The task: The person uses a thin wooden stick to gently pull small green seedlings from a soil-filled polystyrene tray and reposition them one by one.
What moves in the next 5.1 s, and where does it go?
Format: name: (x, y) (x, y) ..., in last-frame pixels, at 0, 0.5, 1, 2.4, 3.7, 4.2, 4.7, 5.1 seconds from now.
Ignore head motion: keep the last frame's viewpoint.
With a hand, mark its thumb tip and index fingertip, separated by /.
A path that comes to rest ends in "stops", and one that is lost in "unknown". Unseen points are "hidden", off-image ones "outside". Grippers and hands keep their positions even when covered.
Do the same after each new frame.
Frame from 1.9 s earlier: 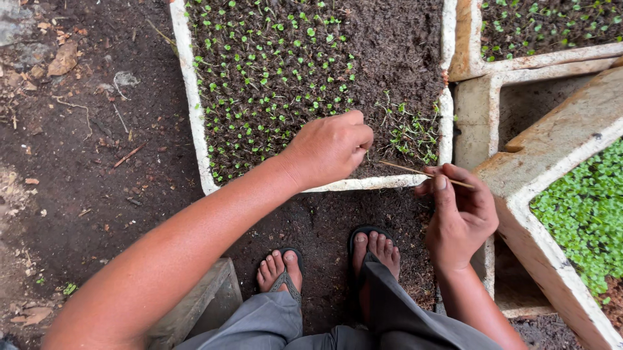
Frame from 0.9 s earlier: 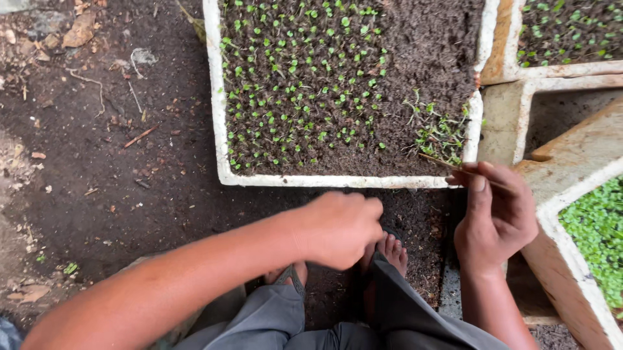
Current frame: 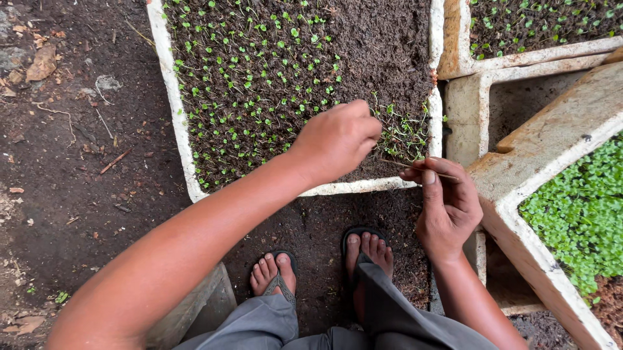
thin wooden stick: (414, 168) (364, 170) (319, 158) (420, 147) (350, 154) (341, 151) (337, 154) (342, 162)
left hand: (371, 134)/(374, 143) (274, 149)/(277, 155) (283, 162)/(282, 168) (333, 106)/(337, 112) (288, 159)/(295, 168) (301, 151)/(301, 156) (302, 149)/(307, 153) (307, 128)/(309, 138)
right hand: (432, 172)/(429, 164) (379, 173)/(379, 163) (324, 156)/(325, 148) (426, 146)/(430, 138) (360, 154)/(360, 147) (342, 150)/(342, 142) (334, 154)/(332, 150) (337, 162)/(340, 158)

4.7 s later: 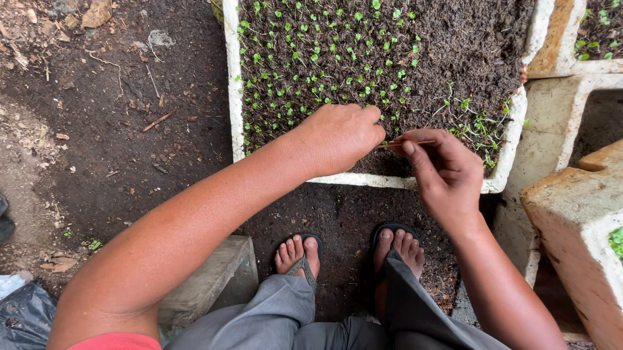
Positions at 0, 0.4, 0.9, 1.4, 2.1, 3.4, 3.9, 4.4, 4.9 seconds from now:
thin wooden stick: (407, 144) (414, 153) (511, 111) (507, 110) (512, 109) (426, 142) (416, 146) (503, 134) (505, 126)
left hand: (366, 133)/(369, 137) (380, 110)/(378, 121) (433, 72)/(435, 84) (436, 77)/(435, 83) (441, 72)/(441, 74) (383, 136)/(378, 139) (398, 116)/(390, 127) (418, 86)/(423, 98) (426, 92)/(434, 93)
right hand: (404, 143)/(402, 138) (408, 152)/(413, 148) (529, 119)/(527, 115) (530, 118)/(533, 114) (535, 113)/(535, 111) (427, 143)/(427, 134) (418, 147)/(415, 143) (518, 140)/(519, 133) (523, 133)/(523, 126)

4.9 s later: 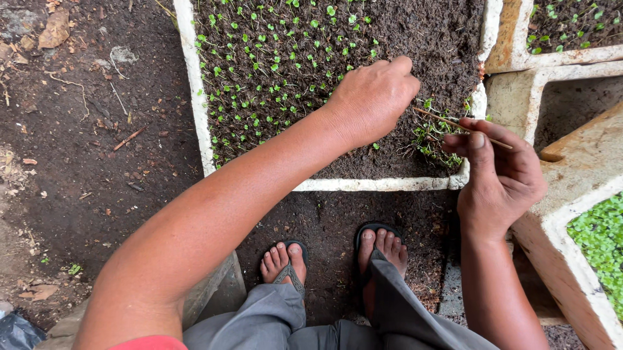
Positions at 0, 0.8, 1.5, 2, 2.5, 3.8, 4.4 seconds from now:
thin wooden stick: (463, 127) (406, 158) (424, 162) (418, 162) (403, 160) (410, 167) (473, 160)
small green seedling: hidden (292, 151) (359, 166) hidden hidden (375, 148) (375, 148)
left hand: (391, 96)/(399, 96) (278, 140)/(284, 142) (348, 148)/(353, 155) (369, 148)/(369, 149) (370, 145)/(371, 145) (376, 131)/(364, 126) (383, 93)/(383, 101)
right hand: (480, 133)/(481, 127) (419, 155)/(421, 147) (440, 157)/(438, 151) (429, 159)/(430, 151) (410, 159)/(408, 150) (419, 165)/(416, 163) (488, 170)/(486, 160)

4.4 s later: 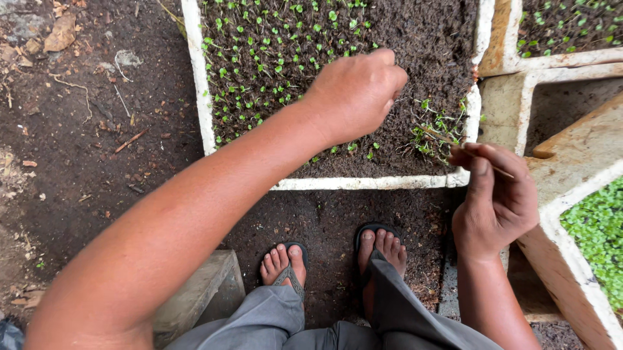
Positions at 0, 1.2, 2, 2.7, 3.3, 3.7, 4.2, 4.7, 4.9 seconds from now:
thin wooden stick: (469, 153) (461, 119) (460, 115) (409, 162) (401, 161) (398, 163) (444, 172) (459, 122) (458, 119)
left hand: (382, 92)/(382, 100) (418, 83)/(419, 83) (411, 81)/(417, 83) (342, 154)/(347, 167) (354, 149)/(354, 157) (357, 149)/(358, 155) (399, 112)/(376, 109) (417, 83)/(427, 84) (418, 86)/(427, 86)
right hand: (484, 161)/(482, 152) (472, 128)/(467, 116) (475, 126)/(470, 116) (423, 162)/(419, 154) (408, 163)/(406, 154) (399, 164)/(396, 157) (458, 180)/(452, 171) (482, 144)/(477, 130) (480, 139)/(477, 125)

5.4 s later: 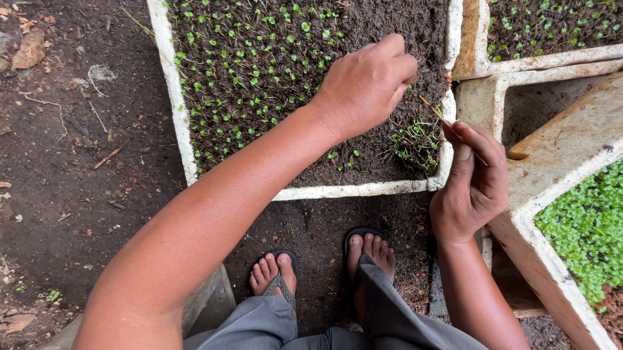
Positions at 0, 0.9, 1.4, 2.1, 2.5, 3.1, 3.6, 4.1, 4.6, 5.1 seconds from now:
thin wooden stick: (450, 126) (377, 171) (373, 170) (363, 175) (409, 169) (434, 104) (431, 104) (402, 146) (356, 161) (357, 162)
small green seedling: hidden (384, 93) (384, 93) (384, 93) (384, 93) (388, 89) (386, 96) (333, 144) (323, 175) (325, 174)
left hand: (401, 81)/(400, 81) (320, 172)/(324, 182) (321, 155)/(325, 165) (324, 165)/(323, 170) (351, 122)/(328, 126) (369, 77)/(377, 83) (372, 78)/(374, 85) (326, 130)/(325, 138) (302, 151)/(310, 162) (311, 152)/(316, 157)
right hand: (468, 147)/(464, 132) (389, 171)/(387, 161) (387, 170)/(382, 159) (373, 175)/(367, 168) (418, 175)/(413, 166) (454, 110)/(452, 103) (450, 109)/(449, 103) (422, 144)/(420, 135) (364, 157)/(361, 150) (367, 158)/(363, 149)

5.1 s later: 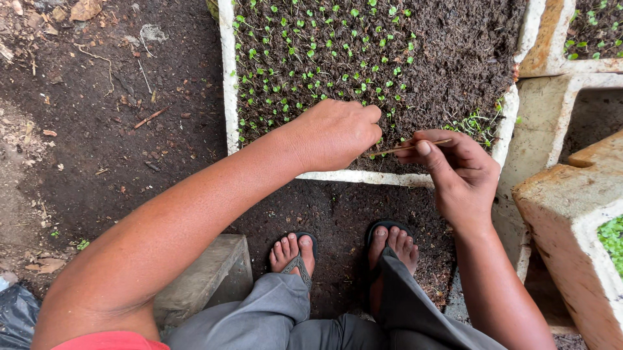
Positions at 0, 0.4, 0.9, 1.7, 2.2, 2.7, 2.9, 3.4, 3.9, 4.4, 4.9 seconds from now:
thin wooden stick: (409, 147) (402, 149) (400, 152) (522, 135) (518, 128) (516, 128) (516, 128) (520, 126) (533, 150) (405, 152) (392, 148)
left hand: (360, 132)/(363, 138) (365, 130)/(365, 134) (367, 128)/(362, 138) (439, 95)/(439, 97) (492, 81)/(497, 97) (495, 90)/(504, 103) (491, 88)/(501, 101) (492, 87)/(494, 102) (441, 81)/(459, 94) (344, 150)/(348, 160) (346, 142)/(349, 150)
right hand: (421, 144)/(417, 134) (411, 145)/(410, 136) (395, 150)/(392, 145) (542, 170)/(542, 153) (535, 157)/(534, 143) (539, 156)/(534, 144) (545, 159)/(539, 146) (552, 163)/(547, 149) (554, 173)/(565, 157) (421, 148)/(420, 139) (390, 145)/(387, 136)

